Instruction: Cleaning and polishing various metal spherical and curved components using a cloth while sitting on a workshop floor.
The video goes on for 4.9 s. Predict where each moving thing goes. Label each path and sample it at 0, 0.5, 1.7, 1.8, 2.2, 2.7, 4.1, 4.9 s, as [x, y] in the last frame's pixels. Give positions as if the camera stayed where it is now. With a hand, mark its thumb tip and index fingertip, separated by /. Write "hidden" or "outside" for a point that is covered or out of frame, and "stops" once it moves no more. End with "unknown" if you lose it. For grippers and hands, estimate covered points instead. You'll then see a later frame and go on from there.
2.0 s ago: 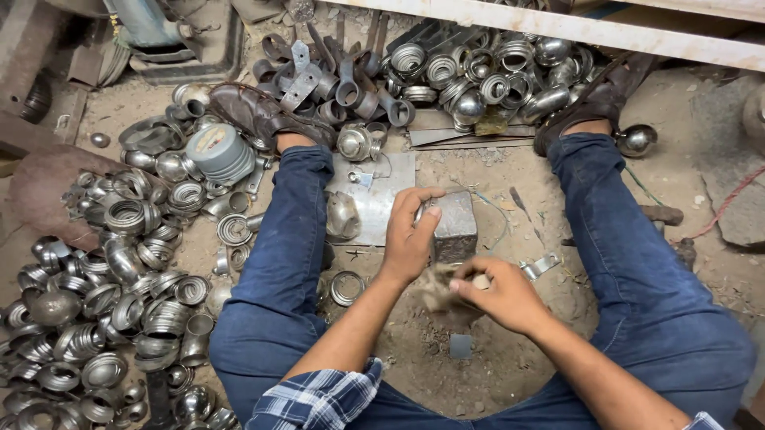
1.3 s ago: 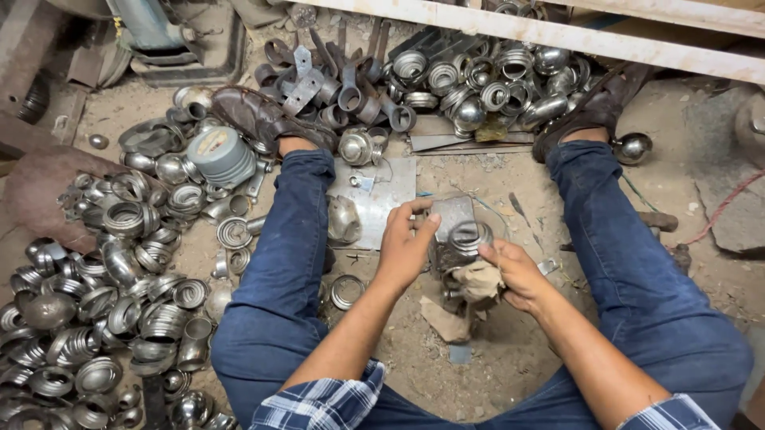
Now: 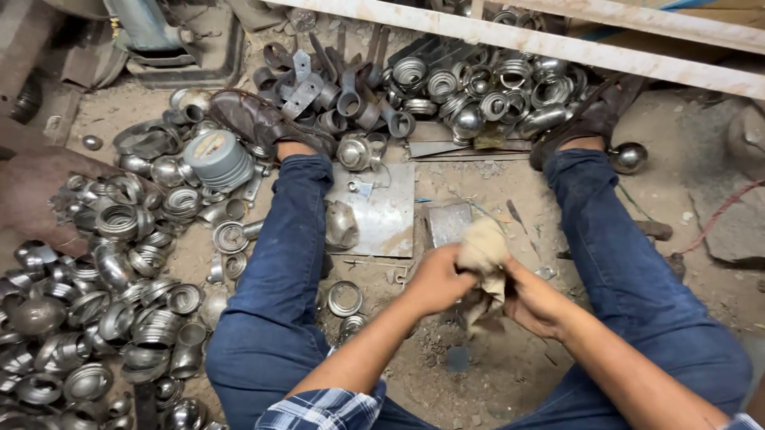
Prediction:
large beige rag: [483, 265] [452, 251] [403, 198] [417, 174] [423, 156] [414, 146] [477, 74] [461, 289]
small beige cloth strip: hidden hidden hidden hidden hidden hidden [515, 312] [509, 287]
left hand: [482, 276]/[485, 264] [429, 252]/[427, 236] [390, 176]/[390, 171] [405, 157]/[404, 153] [416, 151]/[411, 151] [420, 141]/[409, 137] [433, 83]/[429, 76] [446, 297]/[452, 275]
right hand: [504, 256]/[475, 259] [492, 324]/[482, 303] [469, 331]/[480, 351] [477, 318]/[478, 335] [483, 305]/[484, 327] [484, 301]/[491, 321] [485, 368]/[476, 350] [510, 296]/[519, 312]

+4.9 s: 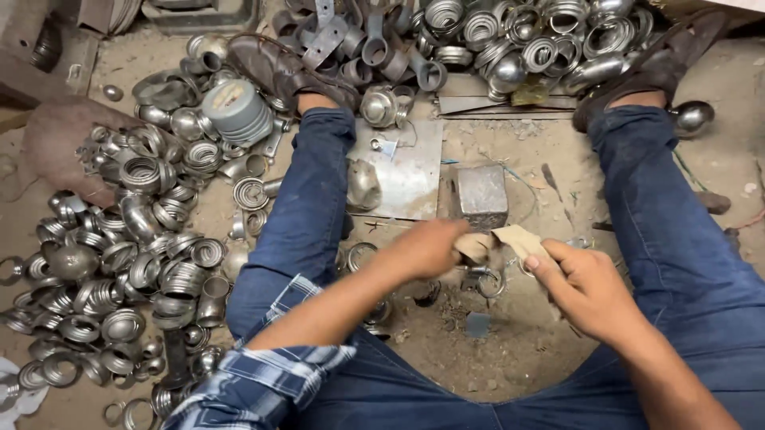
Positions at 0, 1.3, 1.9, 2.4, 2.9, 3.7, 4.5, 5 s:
large beige rag: [473, 248] [473, 255] [455, 248] [472, 284] [481, 272] [482, 328] stops
small beige cloth strip: [526, 248] [508, 266] [486, 263] [490, 287] [509, 312] [533, 228] [537, 237] [528, 237]
left hand: [457, 257]/[466, 234] [440, 206]/[451, 207] [449, 208]/[461, 206] [439, 291]/[441, 284] [471, 284]/[469, 280] [338, 119]/[347, 108] [346, 126]/[352, 133] [353, 130]/[365, 132]
right hand: [526, 257]/[534, 275] [523, 234]/[519, 243] [479, 301]/[485, 279] [499, 314]/[494, 309] [523, 303]/[526, 289] [564, 220]/[559, 214] [556, 229]/[554, 224] [544, 228]/[541, 222]

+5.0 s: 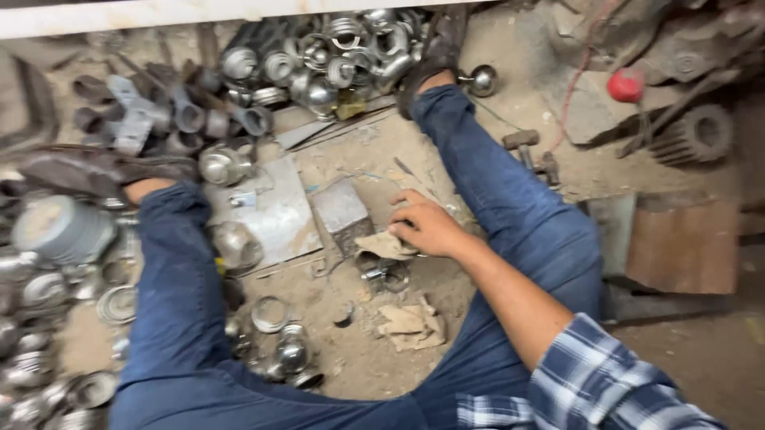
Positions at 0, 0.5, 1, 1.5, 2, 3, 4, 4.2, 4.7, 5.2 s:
small beige cloth strip: [384, 246] [379, 264] [383, 289] [395, 288] [391, 280] [383, 264] [325, 243] [342, 240] [329, 244] [349, 250]
ribbed steel ring: [270, 314] [270, 314] [270, 314] [270, 314] [270, 314] [259, 335] [358, 278] [353, 274] [360, 265] [367, 258]
left hand: [191, 214]/[207, 211] [129, 382]/[147, 359] outside outside unknown
right hand: [391, 233]/[389, 228] [398, 246]/[394, 236] [391, 271]/[388, 265] [406, 273]/[403, 266] [393, 276]/[391, 271] [387, 244]/[388, 245] [353, 263]/[343, 257] [359, 265]/[350, 257] [362, 256]/[356, 248] [374, 245]/[362, 245]

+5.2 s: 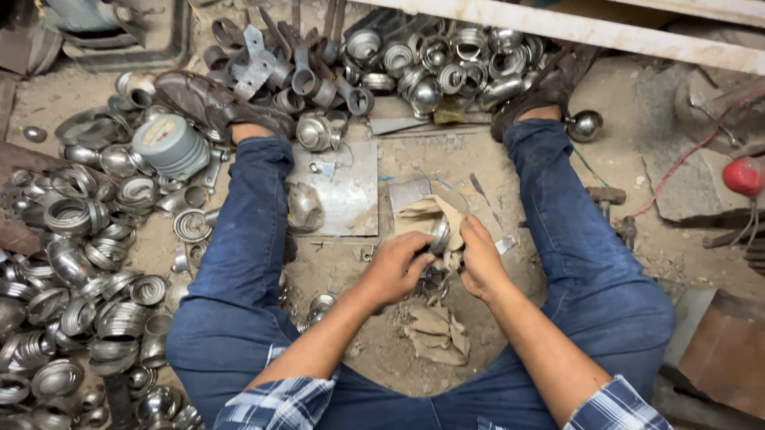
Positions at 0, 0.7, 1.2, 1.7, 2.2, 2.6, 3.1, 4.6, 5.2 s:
small beige cloth strip: [435, 219] [428, 229] [414, 229] [428, 221] [424, 210] [429, 211] [443, 214] [439, 203] [441, 243]
ribbed steel ring: [439, 235] [439, 249] [441, 252] [442, 249] [425, 244] [419, 245] [435, 241] [444, 237] [447, 236]
left hand: [430, 258]/[433, 241] [437, 269]/[436, 257] [437, 269]/[437, 256] [436, 268]/[439, 246] [427, 252]/[430, 241] [424, 247]/[426, 242] [431, 250]/[433, 238] [436, 261]/[441, 243] [437, 261]/[445, 238]
right hand: [460, 221]/[448, 218] [452, 223]/[449, 223] [442, 222]/[436, 223] [456, 219]/[449, 222] [432, 235]/[434, 229] [434, 236]/[435, 231] [454, 223]/[448, 222] [465, 221]/[448, 212] [465, 220]/[447, 222]

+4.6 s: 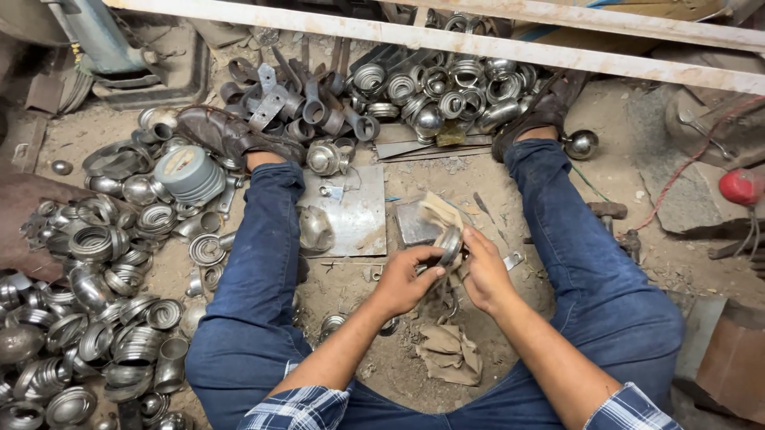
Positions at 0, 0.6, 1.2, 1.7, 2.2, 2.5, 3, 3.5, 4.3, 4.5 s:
small beige cloth strip: [443, 215] [447, 254] [409, 232] [414, 224] [451, 208] [414, 230] [445, 231] [433, 224] [442, 218] [415, 239]
ribbed steel ring: [449, 246] [452, 245] [429, 253] [421, 252] [437, 238] [417, 254] [438, 248] [432, 248] [426, 242] [417, 262]
left hand: [443, 271]/[447, 253] [444, 271]/[451, 248] [437, 260]/[442, 248] [431, 258]/[436, 249] [437, 260]/[440, 241] [434, 264]/[440, 256] [439, 271]/[443, 261] [435, 263]/[439, 250] [426, 259]/[426, 244] [426, 267]/[428, 259]
right hand: [469, 232]/[452, 224] [469, 231]/[452, 233] [442, 246]/[436, 229] [442, 247]/[436, 227] [461, 232]/[458, 220] [441, 259]/[431, 246] [461, 235]/[453, 232] [450, 238]/[447, 232] [453, 239]/[447, 231] [428, 261]/[417, 238]

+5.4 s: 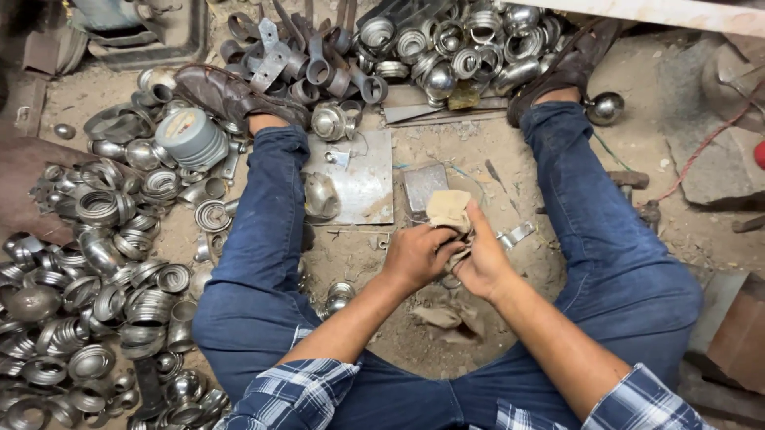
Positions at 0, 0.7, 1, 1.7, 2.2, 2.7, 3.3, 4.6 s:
small beige cloth strip: [449, 210] [471, 201] [483, 201] [507, 213] [557, 196] [423, 220] [446, 255] [432, 261]
ribbed steel ring: [454, 239] [462, 223] [452, 215] [447, 248] [432, 251] [435, 231] [440, 196] [427, 218]
left hand: [461, 245]/[454, 235] [462, 252]/[460, 238] [439, 235]/[441, 226] [441, 242]/[447, 243] [427, 250]/[425, 246] [441, 233]/[445, 226] [411, 205]/[420, 207] [421, 215]/[427, 212]
right hand: [479, 203]/[447, 204] [481, 204]/[456, 205] [504, 194]/[493, 197] [569, 176]/[538, 186] [623, 156]/[605, 181] [468, 211]/[456, 211] [457, 226]/[454, 220] [438, 257]/[425, 246]

